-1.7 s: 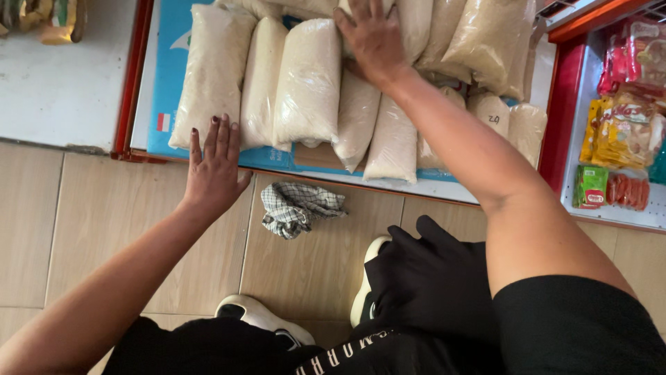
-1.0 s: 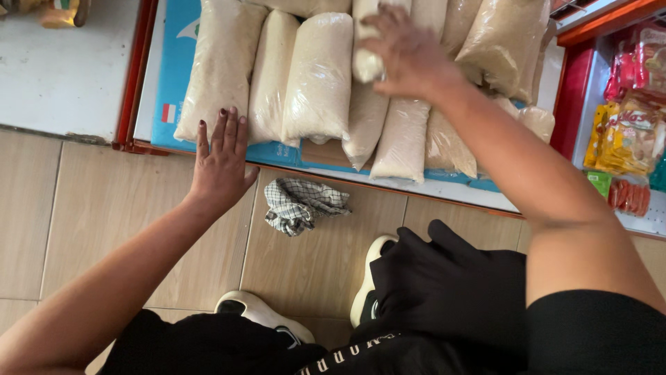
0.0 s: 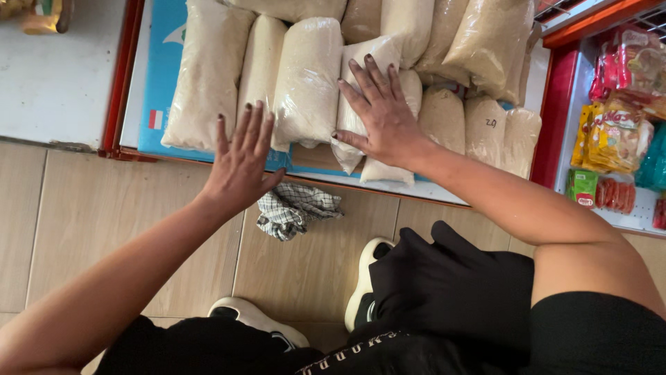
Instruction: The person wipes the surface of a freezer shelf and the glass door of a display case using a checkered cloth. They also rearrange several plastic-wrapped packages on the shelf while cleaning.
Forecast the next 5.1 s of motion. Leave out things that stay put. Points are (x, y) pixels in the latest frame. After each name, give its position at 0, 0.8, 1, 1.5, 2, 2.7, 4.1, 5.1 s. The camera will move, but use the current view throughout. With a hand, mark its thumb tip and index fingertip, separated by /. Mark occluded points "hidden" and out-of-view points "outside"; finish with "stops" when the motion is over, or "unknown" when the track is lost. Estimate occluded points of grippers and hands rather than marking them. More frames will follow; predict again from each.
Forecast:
checkered cloth: (293, 209) (293, 209) (285, 204) (367, 60) (330, 47) (284, 34) (249, 228) (249, 228)
white plastic bag with pointed corner: (368, 92) (364, 107) stops
large white plastic bag: (299, 7) (299, 7) (299, 7) (299, 7) (299, 7) hidden hidden (217, 77)
left hand: (283, 172)/(265, 113) (266, 184)/(257, 130) (260, 182)/(249, 130) (254, 174)/(234, 124) (251, 175)/(229, 125) (248, 175)/(221, 123) (243, 163)/(212, 113) (244, 152)/(206, 95)
right hand: (336, 135)/(341, 78) (309, 226)/(273, 226) (294, 215)/(279, 212) (403, 68)/(401, 19) (340, 89)/(332, 31) (292, 89)/(282, 49) unknown

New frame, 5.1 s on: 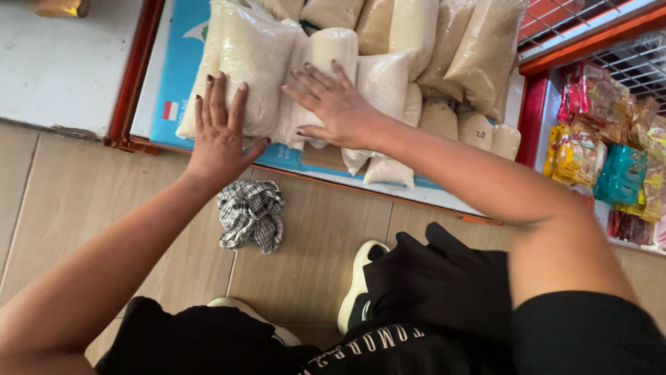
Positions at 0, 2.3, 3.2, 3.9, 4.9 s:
large white plastic bag: (253, 68) (258, 81) stops
small white plastic bag: (413, 33) hidden (459, 135) (451, 131) (436, 132)
left hand: (268, 143)/(241, 82) (268, 153)/(241, 88) (266, 150)/(237, 85) (268, 154)/(236, 86) (258, 162)/(240, 97)

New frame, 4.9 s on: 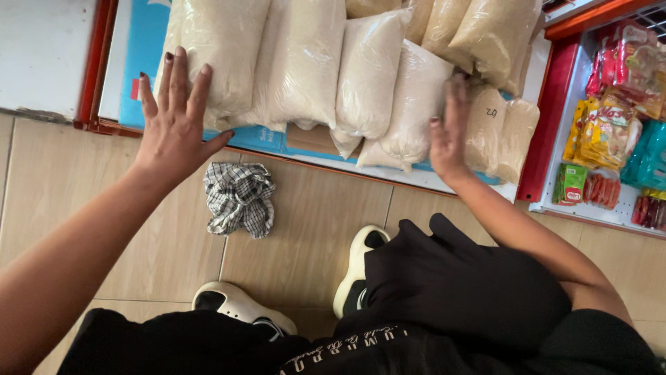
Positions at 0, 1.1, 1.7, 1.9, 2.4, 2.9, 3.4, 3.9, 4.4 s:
checkered cloth: (239, 198) (235, 193) (440, 42) (440, 46) (357, 181) (346, 28) (312, 150) (287, 34) (276, 55)
left hand: (232, 136)/(203, 63) (203, 145)/(170, 86) (217, 142)/(189, 84) (217, 142)/(187, 85) (216, 140)/(188, 84) (216, 148)/(192, 87) (213, 151)/(192, 91) (213, 155)/(188, 93) (216, 155)/(196, 95)
right hand: (428, 119)/(443, 80) (263, 218)/(236, 207) (434, 81)/(441, 43) (412, 103)/(425, 67) (374, 217)/(375, 196) (346, 78)/(348, 14) (334, 198)/(319, 167) (295, 103)/(285, 66) (306, 114)/(285, 69)

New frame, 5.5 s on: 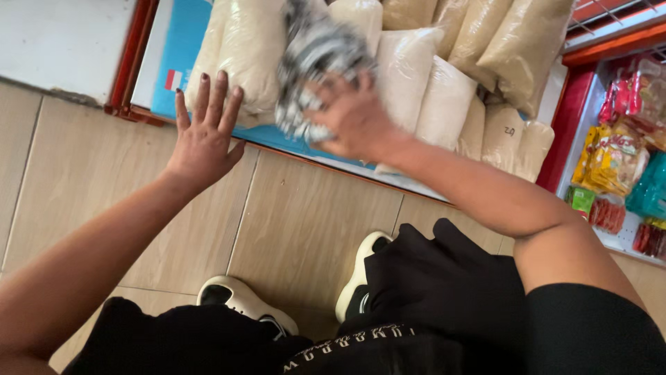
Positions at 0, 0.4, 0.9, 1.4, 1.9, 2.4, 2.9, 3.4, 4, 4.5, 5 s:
checkered cloth: (321, 75) (335, 31) (295, 160) (316, 150) (413, 43) (339, 148) (353, 125) (400, 48) (376, 103) (459, 110) (370, 216)
left hand: (243, 149)/(238, 89) (244, 150)/(236, 91) (244, 151)/(237, 92) (247, 151)/(240, 91) (243, 148)/(235, 90) (243, 151)/(231, 91) (243, 152)/(230, 94) (242, 153)/(231, 94) (243, 147)/(228, 92) (248, 149)/(229, 94) (264, 159)/(234, 98)
right hand: (325, 151)/(309, 123) (335, 85)/(331, 47) (314, 196)/(298, 178) (342, 184)/(320, 165) (390, 96)/(395, 67) (356, 192)/(343, 171) (359, 189)/(347, 165) (383, 102)/(387, 73) (386, 168)/(377, 148) (436, 163)/(444, 138) (384, 239)/(373, 220)

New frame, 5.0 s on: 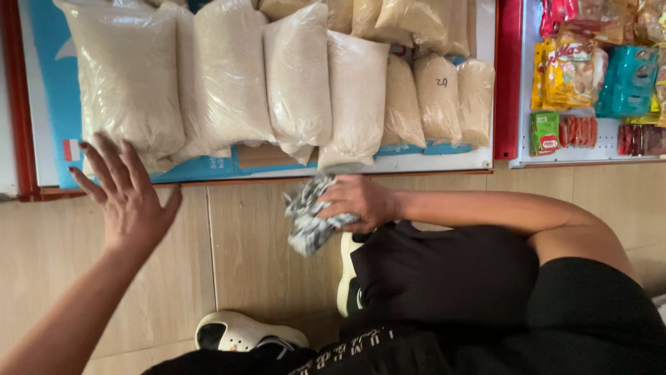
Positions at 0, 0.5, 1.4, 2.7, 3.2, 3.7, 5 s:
checkered cloth: (315, 214) (254, 234) (224, 256) (222, 267) (227, 270) (223, 266) (218, 275)
small white plastic bag: (355, 99) (355, 99) (355, 99) (355, 99) (355, 99) (355, 99) (341, 110)
long white plastic bag: (232, 73) (232, 73) (232, 73) (209, 65) (207, 71) (205, 76) (216, 65)
left hand: (188, 190)/(125, 141) (217, 246)/(221, 186) (200, 276)/(188, 253) (196, 288)/(182, 266) (199, 292)/(186, 269) (200, 291)/(185, 271) (197, 299)/(184, 272)
right hand: (336, 233)/(319, 217) (297, 240)/(254, 187) (251, 147)/(193, 97) (227, 135)/(187, 84) unknown

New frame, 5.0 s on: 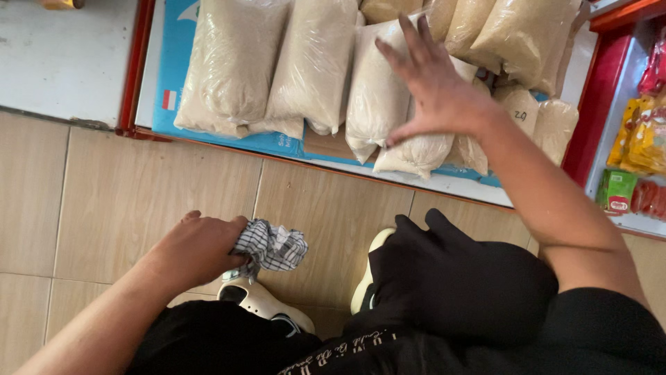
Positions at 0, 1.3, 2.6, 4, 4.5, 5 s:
checkered cloth: (267, 247) (275, 252) (294, 215) (362, 146) (355, 146) (360, 139)
small white plastic bag: (435, 120) (469, 101) (477, 102) stops
light brown plastic bag: (523, 36) (523, 36) (510, 38) outside outside outside
left hand: (245, 263)/(239, 236) (253, 265)/(254, 233) (274, 232)/(273, 183) (331, 151)/(345, 106) (324, 149)/(336, 105) (329, 147)/(336, 104)
right hand: (389, 146)/(372, 42) (419, 171)/(433, 101) (485, 58)/outside outside (455, 7)/outside (447, 25)/outside

